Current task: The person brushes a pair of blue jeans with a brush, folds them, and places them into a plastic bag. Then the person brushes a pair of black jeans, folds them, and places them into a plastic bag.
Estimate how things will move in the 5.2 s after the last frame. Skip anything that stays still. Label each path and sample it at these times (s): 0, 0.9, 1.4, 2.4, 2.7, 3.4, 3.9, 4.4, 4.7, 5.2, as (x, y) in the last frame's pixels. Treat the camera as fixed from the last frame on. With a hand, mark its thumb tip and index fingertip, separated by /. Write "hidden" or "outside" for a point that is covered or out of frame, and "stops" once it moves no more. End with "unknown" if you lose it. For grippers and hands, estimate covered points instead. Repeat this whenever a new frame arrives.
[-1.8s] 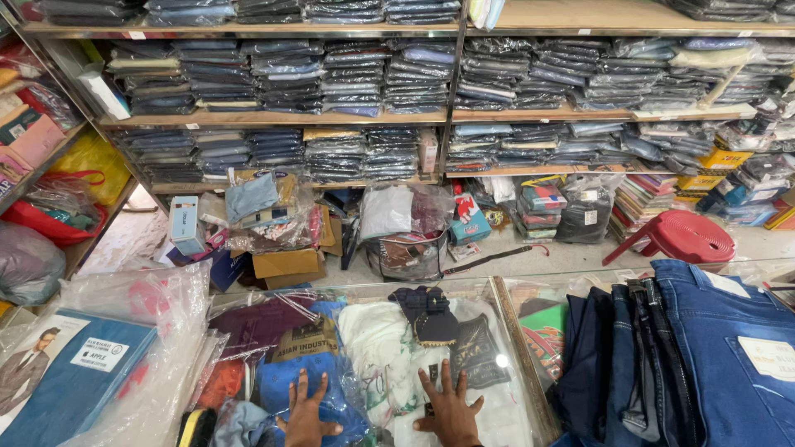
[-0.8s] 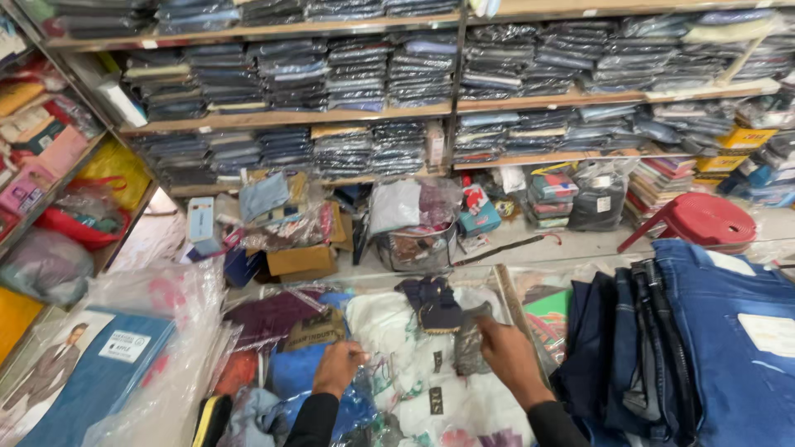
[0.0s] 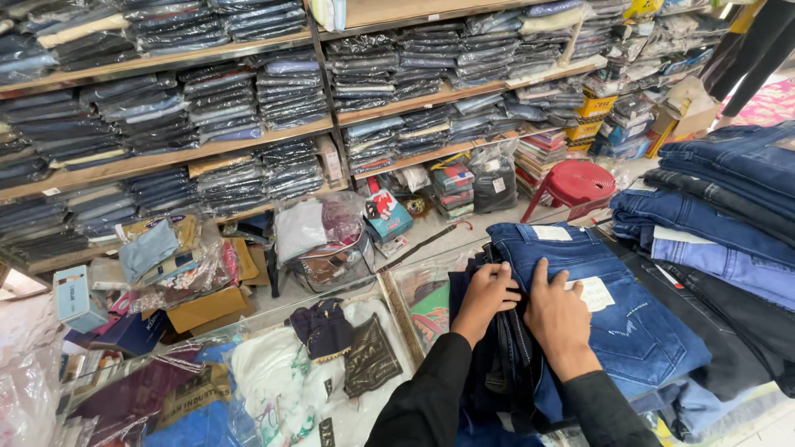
blue jeans: (599, 308) (463, 153) (342, 263) (369, 374) (327, 392) (334, 388) (334, 388) (334, 388) (343, 376) (241, 412)
yellow brush with black bristles: outside outside outside outside outside outside outside outside (233, 422) (305, 400)
left hand: (507, 268)/(511, 272) (393, 307)/(432, 321) (137, 442)/(143, 435) outside outside outside outside outside outside/(219, 444) outside
right hand: (538, 303)/(549, 261) (482, 176)/(489, 115) (406, 236)/(400, 205) (458, 318)/(468, 296) (422, 338)/(439, 304) (270, 443)/(272, 406) (274, 442)/(276, 408) (236, 414)/(213, 423) (291, 397)/(303, 368) (335, 385)/(351, 358)

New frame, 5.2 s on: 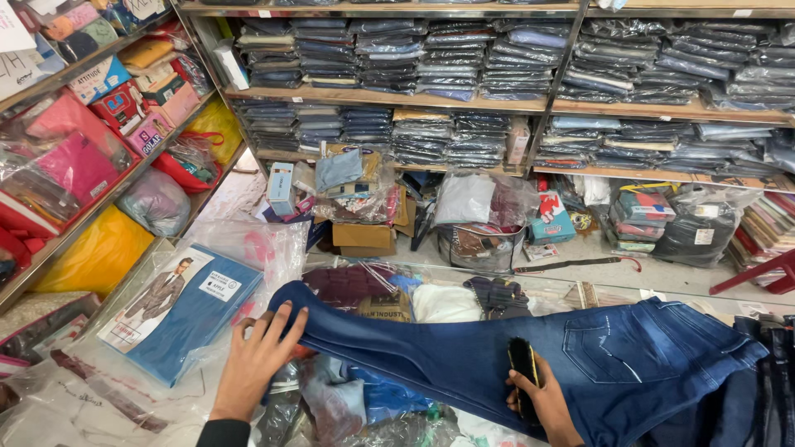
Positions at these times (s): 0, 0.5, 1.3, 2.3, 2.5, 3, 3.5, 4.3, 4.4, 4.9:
blue jeans: (497, 366) (485, 365) (454, 374) (463, 368) (463, 368) (463, 368) (463, 368) (462, 368) (455, 366) (424, 359)
yellow brush with black bristles: (524, 379) (520, 374) (515, 373) (457, 383) (603, 336) (632, 342) (625, 326) (654, 341) (651, 335) (606, 345)
left hand: (279, 346)/(300, 307) (247, 345)/(264, 320) (213, 405)/(224, 382) (412, 395)/(403, 359) (407, 393)/(400, 360) (407, 386)/(402, 353) (398, 380)/(397, 351) (463, 393)/(465, 388) (443, 385)/(440, 386) (459, 398)/(445, 364)
right hand: (511, 370)/(527, 351) (510, 374)/(525, 350) (506, 370)/(526, 349) (463, 413)/(439, 396) (588, 361)/(579, 327) (598, 359)/(608, 330) (577, 342)/(588, 316) (619, 350)/(628, 329) (614, 347)/(622, 325) (582, 381)/(562, 353)

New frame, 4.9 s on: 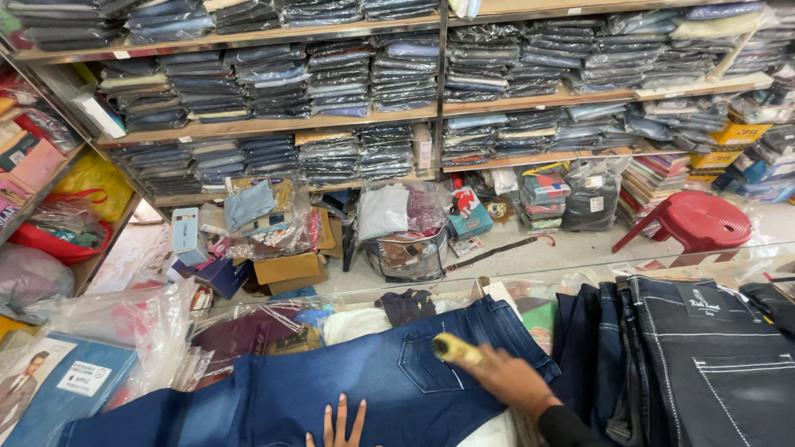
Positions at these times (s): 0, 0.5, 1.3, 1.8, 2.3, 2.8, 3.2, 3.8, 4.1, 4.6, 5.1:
blue jeans: (335, 391) (335, 391) (335, 391) (335, 391) (335, 391) (345, 386) (352, 388) (341, 389) (341, 389) (354, 387) (389, 371)
yellow brush with black bristles: (460, 351) (505, 323) (443, 371) (435, 381) (526, 339) (464, 351) (457, 318) (356, 385) (477, 322) (475, 325) (507, 336)
left hand: (381, 425)/(364, 393) (390, 439)/(370, 400) (384, 434)/(368, 399) (392, 446)/(369, 401) (391, 440)/(373, 402) (441, 412)/(425, 381) outside/(306, 415) (310, 438)/(299, 411) (314, 443)/(299, 412) (303, 426)/(304, 409) (372, 363)/(382, 350)
right hand: (480, 379)/(457, 356) (506, 347)/(505, 329) (467, 395)/(449, 383) (460, 402)/(444, 386) (512, 357)/(518, 346) (471, 383)/(466, 350) (449, 348)/(453, 323) (368, 407)/(359, 390) (455, 339)/(465, 319) (473, 345)/(472, 316) (504, 360)/(505, 329)

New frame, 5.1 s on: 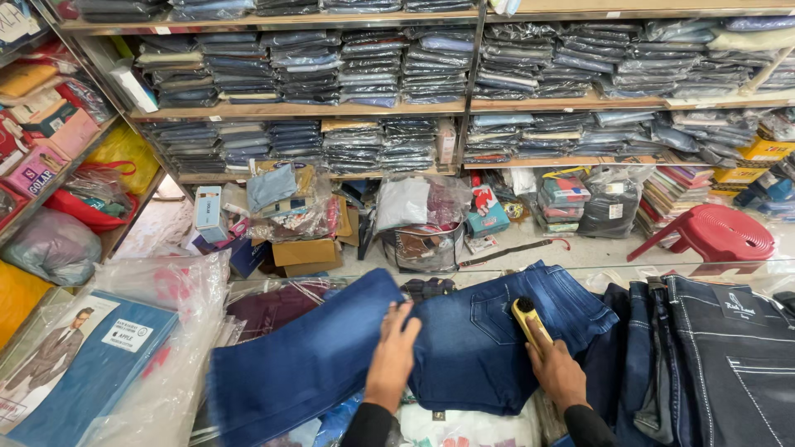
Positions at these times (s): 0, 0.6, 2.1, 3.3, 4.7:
blue jeans: (416, 348) (456, 343) stops
yellow brush with black bristles: (532, 325) (405, 324) (445, 316) (346, 354) (526, 334)
left hand: (404, 338)/(416, 326) (348, 412)/(347, 367) (331, 388)/(326, 354) (331, 396)/(319, 365) (302, 369)/(281, 374)
right hand: (527, 347)/(530, 318) (403, 350)/(413, 343) (425, 342)/(440, 313) (360, 386)/(352, 358) (508, 361)/(523, 329)

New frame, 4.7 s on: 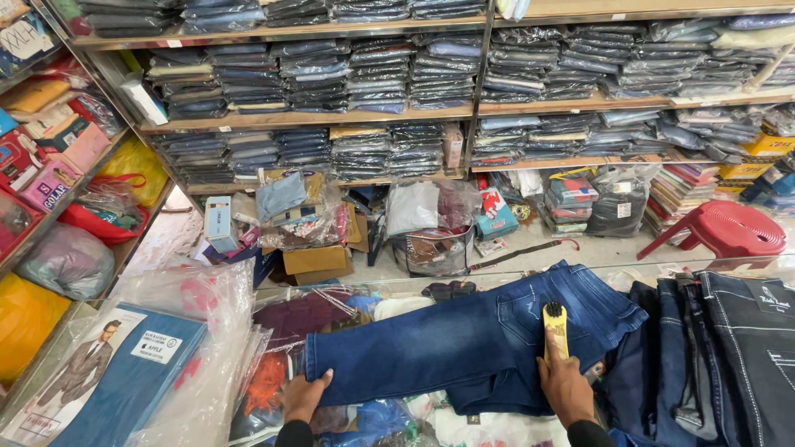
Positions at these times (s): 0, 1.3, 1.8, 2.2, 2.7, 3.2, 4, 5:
blue jeans: (484, 345) (506, 346) (485, 346) (485, 346) (485, 346) (485, 346) (478, 354) (553, 334)
yellow brush with black bristles: (555, 333) (616, 322) (432, 351) (505, 311) (533, 307) (534, 297) (493, 334) (676, 324)
left hand: (330, 374)/(309, 380) (490, 293)/(485, 289) (378, 399)/(388, 376) (368, 399)/(385, 374) (355, 406)/(377, 376) (336, 412)/(361, 378) (346, 401)/(354, 361) (547, 289)/(534, 288)
right hand: (538, 361)/(552, 328) (595, 342)/(623, 322) (445, 379)/(437, 351) (493, 337)/(507, 305) (511, 325)/(523, 302) (519, 310)/(531, 298) (496, 369)/(487, 336) (681, 347)/(687, 322)

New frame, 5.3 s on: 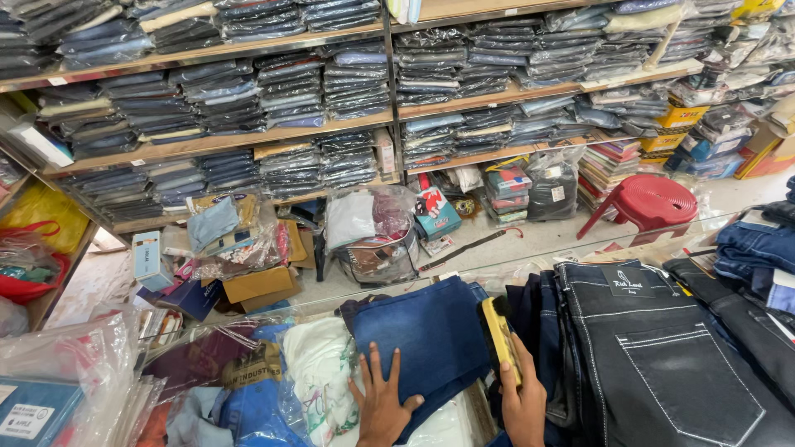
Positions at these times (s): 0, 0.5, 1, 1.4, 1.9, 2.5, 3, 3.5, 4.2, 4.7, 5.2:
blue jeans: (425, 345) (432, 339) (438, 342) (382, 302) (322, 370) (322, 374) (322, 374) (322, 374) (338, 365) (332, 287) (326, 352)
yellow brush with black bristles: (499, 339) (513, 347) (485, 367) (484, 358) (444, 340) (410, 316) (407, 309) (369, 329) (434, 316) (469, 297) (385, 293)
left hand: (423, 401)/(396, 352) (454, 371)/(458, 336) (397, 351)/(378, 354) (372, 302)/(365, 282) (301, 439)/(307, 409) (332, 419)/(335, 399) (337, 429)/(342, 409) outside/(339, 417) (277, 369)/(250, 373) (306, 300)/(298, 283) (298, 408)/(297, 376)
right hand: (510, 359)/(519, 333) (521, 370)/(524, 345) (501, 388)/(504, 359) (496, 377)/(504, 354) (455, 355)/(461, 333) (390, 325)/(401, 297) (394, 322)/(402, 297) (377, 354)/(377, 321) (437, 342)/(422, 333) (457, 319)/(453, 298) (385, 320)/(395, 286)

